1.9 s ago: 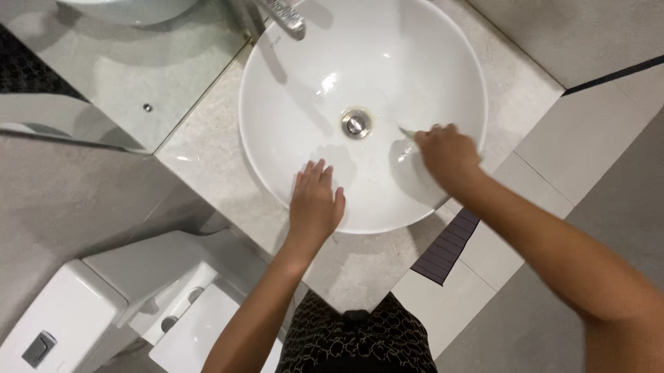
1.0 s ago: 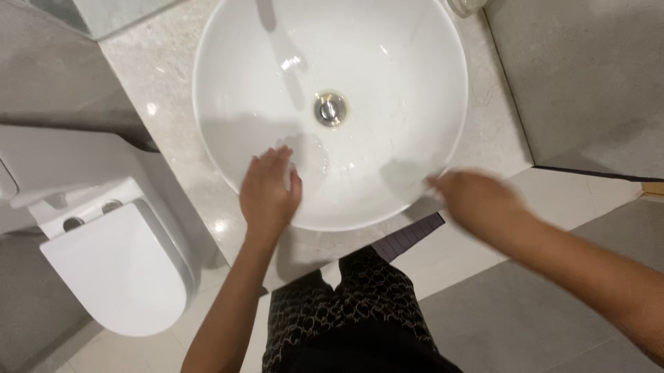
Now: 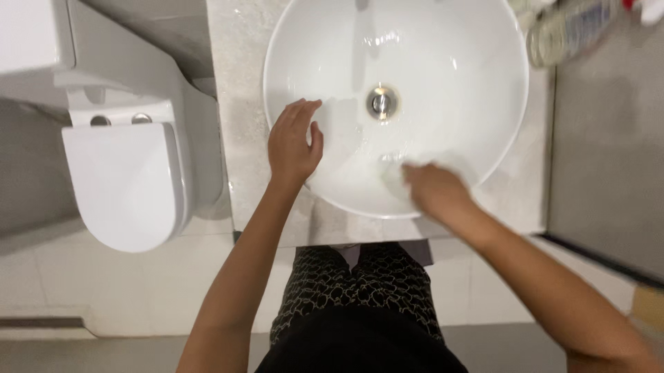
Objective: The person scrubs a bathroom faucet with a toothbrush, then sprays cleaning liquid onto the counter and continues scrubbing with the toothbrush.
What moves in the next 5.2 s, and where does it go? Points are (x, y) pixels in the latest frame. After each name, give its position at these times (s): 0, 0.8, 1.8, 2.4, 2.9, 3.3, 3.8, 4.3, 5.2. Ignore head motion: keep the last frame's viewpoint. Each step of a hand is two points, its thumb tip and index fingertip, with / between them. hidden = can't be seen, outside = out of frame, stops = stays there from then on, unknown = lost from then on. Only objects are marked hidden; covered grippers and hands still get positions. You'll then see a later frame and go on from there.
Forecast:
green and white toothbrush: (408, 172) (337, 124) (388, 140) (418, 136) (425, 158) (385, 166) (355, 72) (337, 74) (337, 78)
left hand: (312, 124)/(317, 104) (311, 113)/(301, 87) (303, 120)/(304, 93) (306, 122)/(309, 99) (316, 132)/(320, 118) (315, 132)/(318, 106) (303, 107)/(298, 69) stops
right hand: (419, 177)/(409, 169) (347, 134)/(335, 119) (401, 147)/(392, 139) (435, 143)/(424, 138) (439, 163)/(421, 152) (390, 166)/(389, 164) (358, 77)/(358, 77) (337, 73)/(341, 78) (339, 81)/(343, 84)

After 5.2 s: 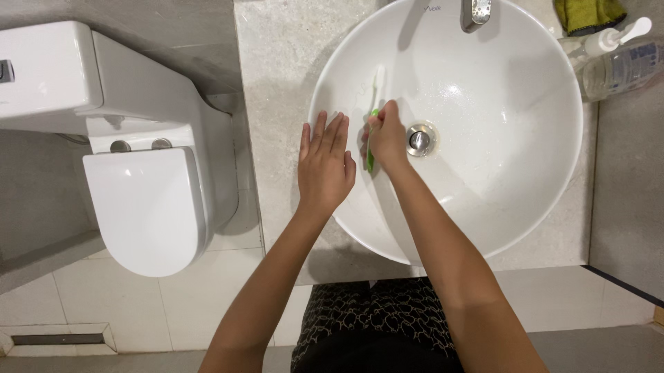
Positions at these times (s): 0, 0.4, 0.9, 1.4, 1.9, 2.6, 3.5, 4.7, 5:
green and white toothbrush: (373, 117) (365, 131) (384, 116) (459, 103) (461, 175) (460, 156) (399, 167) (415, 128) (429, 103)
left hand: (344, 153)/(343, 120) (342, 151)/(342, 116) (341, 149)/(341, 114) (341, 148)/(341, 115) (341, 148)/(342, 114) (340, 147)/(342, 114) (333, 148)/(338, 113) (422, 77)/(426, 69) (436, 45)/(440, 37)
right hand: (375, 119)/(379, 123) (368, 121)/(372, 126) (381, 114)/(385, 119) (463, 109)/(466, 90) (474, 182)/(463, 167) (469, 168)/(468, 165) (406, 181)/(403, 173) outside outside

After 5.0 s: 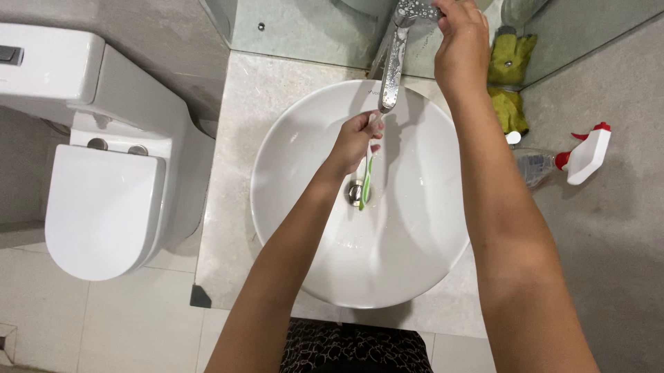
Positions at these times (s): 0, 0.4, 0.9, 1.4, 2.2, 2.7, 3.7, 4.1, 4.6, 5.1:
green and white toothbrush: (368, 164) (365, 160) (368, 161) (368, 162) (379, 153) (370, 167) (373, 159) (374, 171) (375, 172) (381, 154)
left hand: (377, 121)/(383, 115) (368, 107)/(375, 121) (381, 131)/(379, 129) (373, 133)/(375, 123) (397, 116)/(395, 113) (371, 138)/(372, 124) (393, 122)/(394, 126) (385, 126)/(384, 127) (380, 130)/(385, 132) (405, 114)/(398, 129)
right hand: (446, 18)/(435, 3) (383, 105)/(376, 95) (377, 115)/(377, 120) (365, 99)/(358, 112) (404, 52)/(401, 61) (384, 98)/(371, 112) outside/(404, 13) (406, 90)/(391, 95) (389, 103)/(384, 114) outside

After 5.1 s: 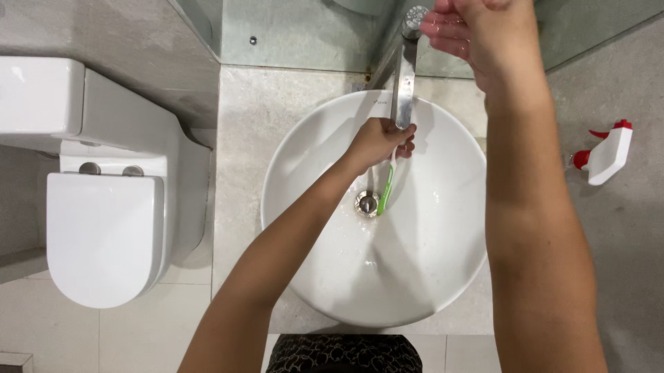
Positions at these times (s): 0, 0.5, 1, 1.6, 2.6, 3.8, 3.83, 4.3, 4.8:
green and white toothbrush: (392, 169) (383, 168) (385, 174) (399, 172) (388, 167) (388, 169) (389, 169) (390, 165) (383, 185)
chrome faucet lever: (428, 21) (428, 21) (428, 21) (428, 21) (439, 18) (435, 16) (436, 16) (436, 18) (442, 26)
left hand: (415, 126)/(408, 141) (395, 122)/(398, 134) (370, 127)/(374, 127) (405, 134)/(406, 132) (392, 140)/(403, 136) (391, 142)/(401, 139) (391, 141)/(401, 139) (389, 144)/(403, 137) (375, 134)/(382, 141)
right hand: outside/(446, 6) (532, 15)/(503, 27) (395, 104)/(381, 112) (445, 47)/(431, 62) (412, 22)/(444, 40) (407, 18)/(435, 37) (407, 19)/(438, 39) (431, 9)/(435, 35) (399, 114)/(386, 115)

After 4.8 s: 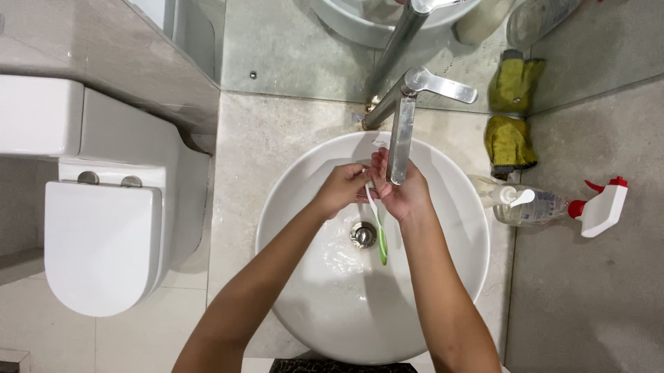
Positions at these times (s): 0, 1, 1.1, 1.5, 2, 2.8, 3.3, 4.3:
green and white toothbrush: (378, 222) (394, 205) (393, 201) (386, 214) (374, 220) (390, 215) (356, 231) (360, 220)
left hand: (371, 171)/(379, 177) (406, 172)/(410, 169) (397, 170)/(407, 164) (395, 182)/(397, 180) (377, 190)/(382, 188) (400, 177)/(403, 166) (355, 189)/(358, 185) (350, 180)/(354, 175)
right hand: (397, 152)/(384, 151) (416, 96)/(404, 102) (416, 96)/(408, 95) (394, 94)/(401, 101) (394, 154)/(384, 174) (401, 173)/(406, 168) (367, 151)/(357, 152) (354, 152)/(341, 147)

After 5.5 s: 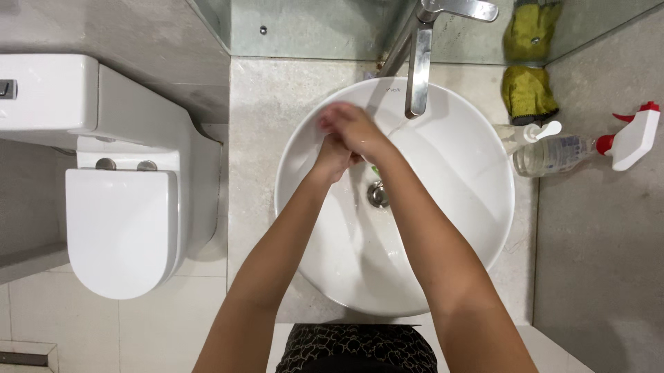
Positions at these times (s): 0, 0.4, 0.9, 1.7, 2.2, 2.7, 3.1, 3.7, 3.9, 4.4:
green and white toothbrush: (375, 170) (372, 177) (376, 177) (397, 165) (377, 190) (370, 187) (349, 198) (366, 183) (388, 176) (375, 184)
left hand: (362, 135)/(363, 137) (363, 137)/(367, 138) (363, 141)/(369, 141) (384, 122)/(381, 109) (385, 146)/(392, 127) (382, 148)/(388, 128) (367, 170)/(363, 149) (366, 144)/(367, 135) (377, 127)/(384, 122) (373, 129)/(378, 130)
right hand: (336, 106)/(327, 112) (401, 91)/(388, 95) (372, 100)/(354, 96) (381, 104)/(375, 107) (402, 124)/(405, 123) (384, 138)/(382, 140) (411, 127)/(409, 128) (385, 93)/(379, 99) (380, 101)/(365, 111) (392, 89)/(384, 98)

